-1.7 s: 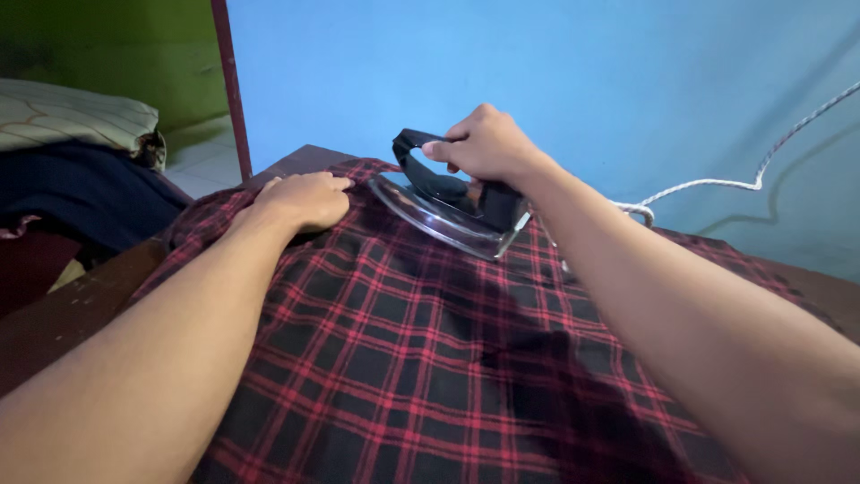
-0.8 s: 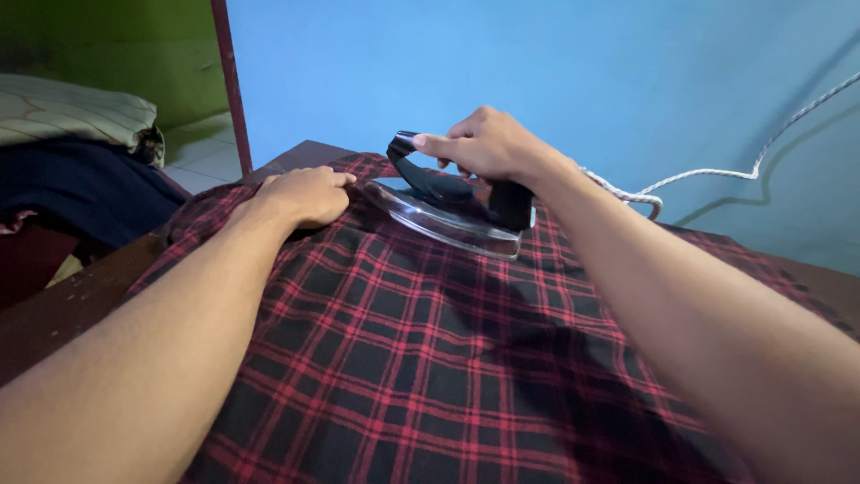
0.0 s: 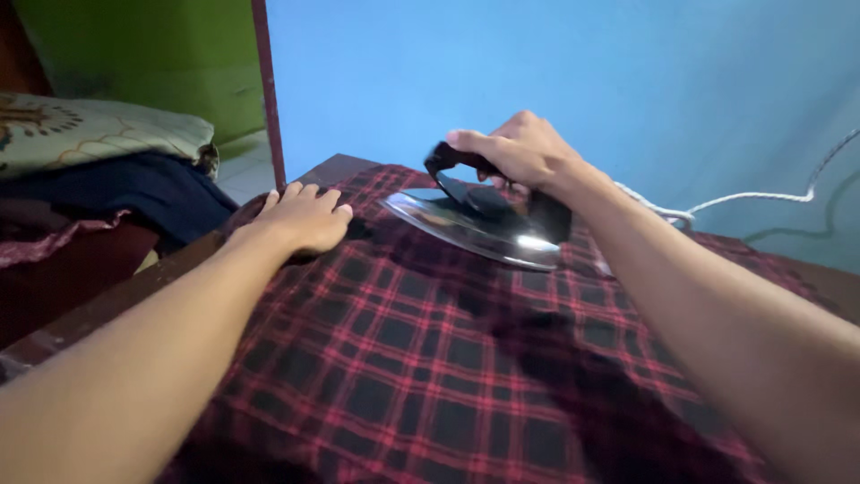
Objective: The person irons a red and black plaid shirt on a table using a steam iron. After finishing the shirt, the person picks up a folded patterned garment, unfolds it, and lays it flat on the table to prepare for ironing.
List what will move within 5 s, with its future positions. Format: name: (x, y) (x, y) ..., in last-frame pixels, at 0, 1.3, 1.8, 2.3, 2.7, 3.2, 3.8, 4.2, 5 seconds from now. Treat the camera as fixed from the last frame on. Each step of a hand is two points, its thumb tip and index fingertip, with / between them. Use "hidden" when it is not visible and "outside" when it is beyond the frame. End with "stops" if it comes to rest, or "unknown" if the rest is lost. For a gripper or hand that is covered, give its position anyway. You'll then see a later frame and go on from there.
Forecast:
black and chrome clothes iron: (484, 212) (577, 252) (679, 255) (703, 250) (703, 250) (703, 250) (703, 250) (703, 250) (679, 253)
left hand: (342, 209)/(334, 192) (441, 217)/(453, 200) (515, 225)/(502, 203) (522, 229)/(510, 203) (520, 232)/(505, 207) (532, 236)/(510, 208) (528, 230)/(507, 204) (505, 214)/(494, 206) (426, 220)/(420, 197)
right hand: (456, 138)/(492, 179) (527, 184)/(581, 223) (640, 188)/(680, 235) (687, 283)/(690, 279) (724, 300)/(749, 318) (689, 305)/(766, 289) (679, 296)/(770, 279) (701, 289)/(772, 275) (666, 187)/(684, 220)

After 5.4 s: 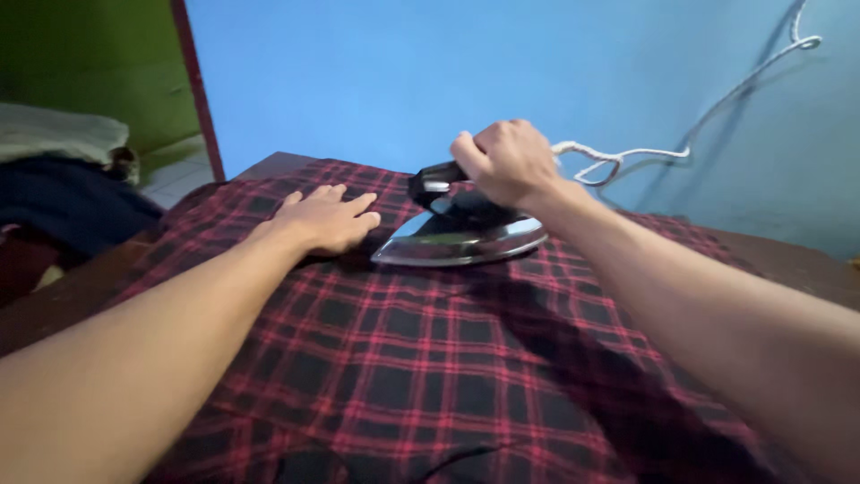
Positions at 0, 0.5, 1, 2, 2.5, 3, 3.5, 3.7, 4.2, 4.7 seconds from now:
black and chrome clothes iron: (468, 221) (486, 264) (477, 236) (507, 209) stops
left hand: (367, 229)/(375, 215) (362, 216)/(355, 192) (365, 218)/(356, 192) (597, 364)/(611, 319) outside/(780, 465) (436, 248)/(444, 242) (416, 257)/(424, 244) (418, 257)/(423, 242) (420, 232)/(418, 213) (424, 230)/(403, 199)
right hand: (464, 138)/(486, 170) (476, 185)/(508, 208) (429, 158)/(496, 198) (627, 259)/(634, 257) (616, 264)/(634, 262) (523, 277)/(525, 259) (485, 471)/(422, 326) outside/(410, 367) (480, 283)/(465, 251) (492, 292)/(476, 250)

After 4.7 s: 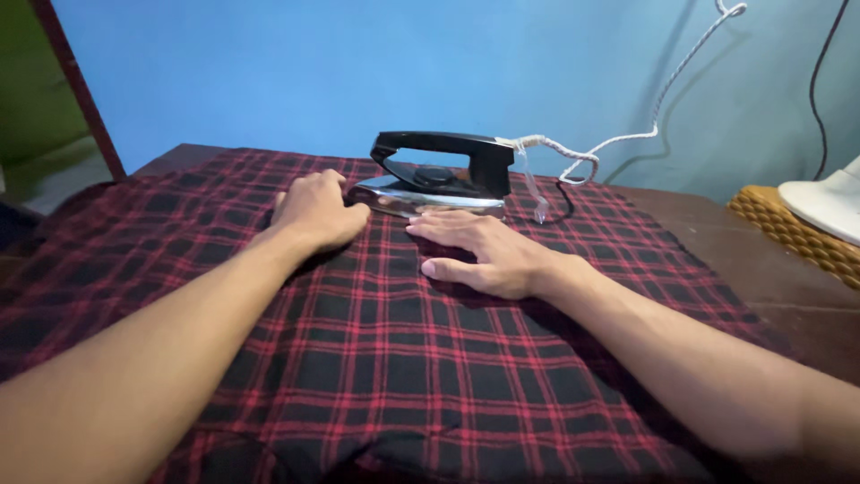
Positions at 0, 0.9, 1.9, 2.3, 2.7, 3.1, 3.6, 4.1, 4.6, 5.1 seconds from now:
black and chrome clothes iron: (435, 177) (435, 177) (459, 200) (382, 193) (346, 183) (363, 194) (386, 187) (392, 178) (549, 200) (609, 198)
left hand: (360, 207)/(336, 177) (324, 208)/(308, 182) (266, 210)/(249, 188) (252, 210)/(239, 198) (256, 207)/(249, 194) (247, 204)/(250, 202) (275, 194)/(260, 181) (303, 193)/(286, 179) (423, 193)/(405, 204) (485, 206)/(469, 184)
right hand: (430, 265)/(413, 223) (440, 260)/(430, 224) (425, 148)/(448, 149) (339, 136)/(389, 163) (292, 130)/(339, 152) (318, 144)/(360, 166) (346, 132)/(378, 148) (354, 125)/(390, 140) (522, 150)/(556, 172) (587, 151)/(623, 160)

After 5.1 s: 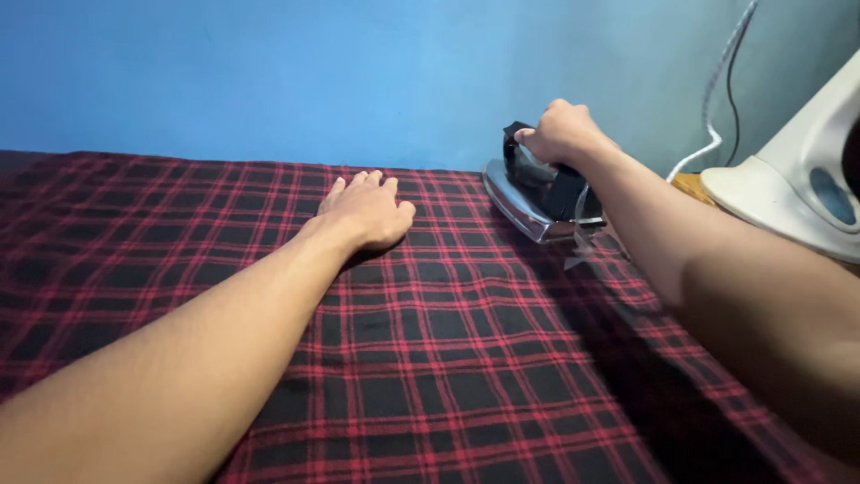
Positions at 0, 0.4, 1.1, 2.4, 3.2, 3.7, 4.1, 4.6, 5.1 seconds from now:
black and chrome clothes iron: (540, 188) (543, 192) (560, 192) (556, 183) (496, 202) (547, 185) (546, 189) (545, 192) (398, 188)
left hand: (404, 204)/(388, 177) (406, 205)/(389, 177) (414, 205)/(397, 180) (409, 203)/(409, 178) (376, 174)/(377, 147) (396, 202)/(395, 178) (397, 203)/(397, 181) (399, 197)/(390, 193) (176, 179)/(190, 170)
right hand: (516, 136)/(553, 145) (520, 143)/(556, 161) (536, 141)/(565, 163) (532, 133)/(567, 137) (471, 154)/(489, 170) (525, 137)/(559, 145) (524, 140)/(556, 140) (520, 142)/(544, 150) (352, 123)/(378, 136)

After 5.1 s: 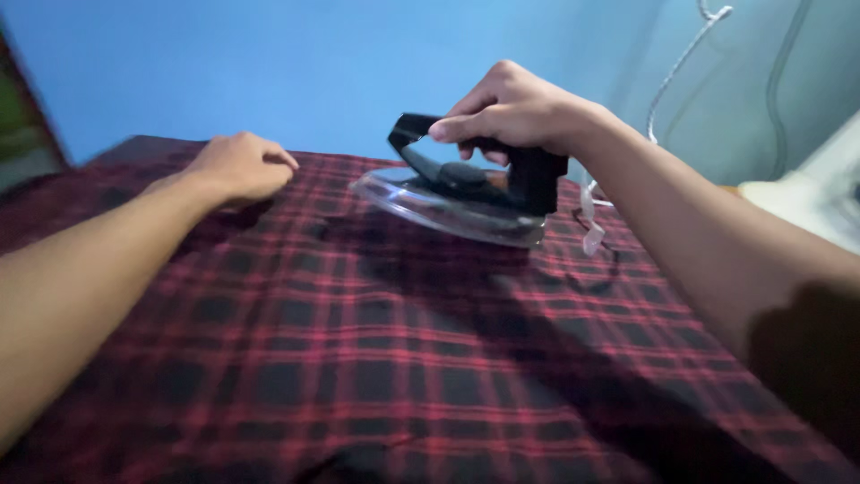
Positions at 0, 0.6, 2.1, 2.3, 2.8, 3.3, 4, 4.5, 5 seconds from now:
black and chrome clothes iron: (464, 186) (273, 235) (300, 236) (288, 230) (407, 245) (598, 268) (556, 278) (539, 263) (544, 272)
left hand: (283, 174)/(291, 169) (175, 206)/(187, 182) (142, 173)/(167, 163) (164, 157)/(180, 165) (280, 167)/(269, 174) (436, 226)/(445, 213) (419, 230)/(448, 223) (420, 214)/(440, 212) (417, 219)/(438, 217)
right hand: (436, 134)/(451, 145) (211, 190)/(240, 191) (228, 169)/(271, 197) (218, 159)/(268, 193) (351, 186)/(382, 211) (556, 212)/(572, 238) (549, 239)/(545, 254) (509, 214)/(520, 234) (524, 226)/(526, 245)

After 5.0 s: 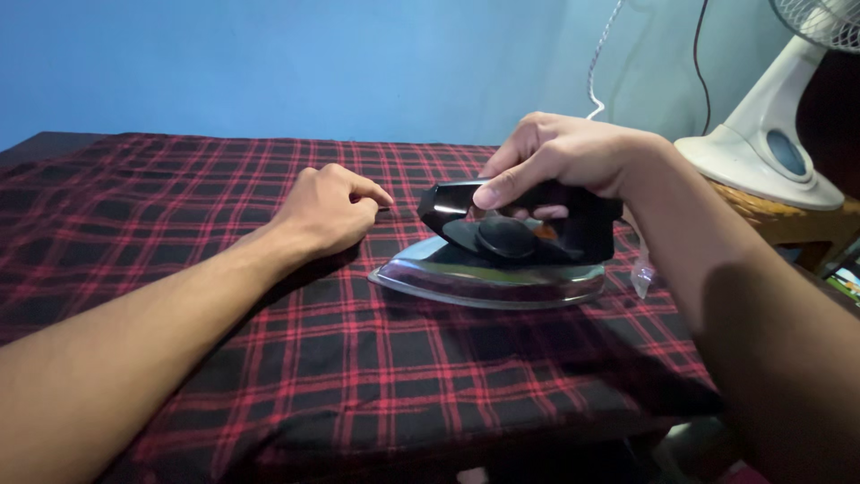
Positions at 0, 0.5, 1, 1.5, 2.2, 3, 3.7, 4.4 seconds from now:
black and chrome clothes iron: (508, 246) (563, 244) (541, 265) (581, 198) (457, 177) (503, 168) (446, 171) (530, 163)
left hand: (365, 203)/(389, 197) (364, 209)/(385, 202) (365, 203)/(387, 196) (375, 208)/(385, 198) (337, 182)/(320, 161) (340, 184)/(322, 170) (326, 180)/(302, 150) (329, 180)/(324, 170)
right hand: (481, 199)/(486, 218) (528, 195)/(536, 213) (516, 217)/(521, 238) (555, 141)/(560, 164) (419, 123)/(444, 139) (469, 117)/(494, 116) (407, 121)/(426, 128) (501, 115)/(526, 115)

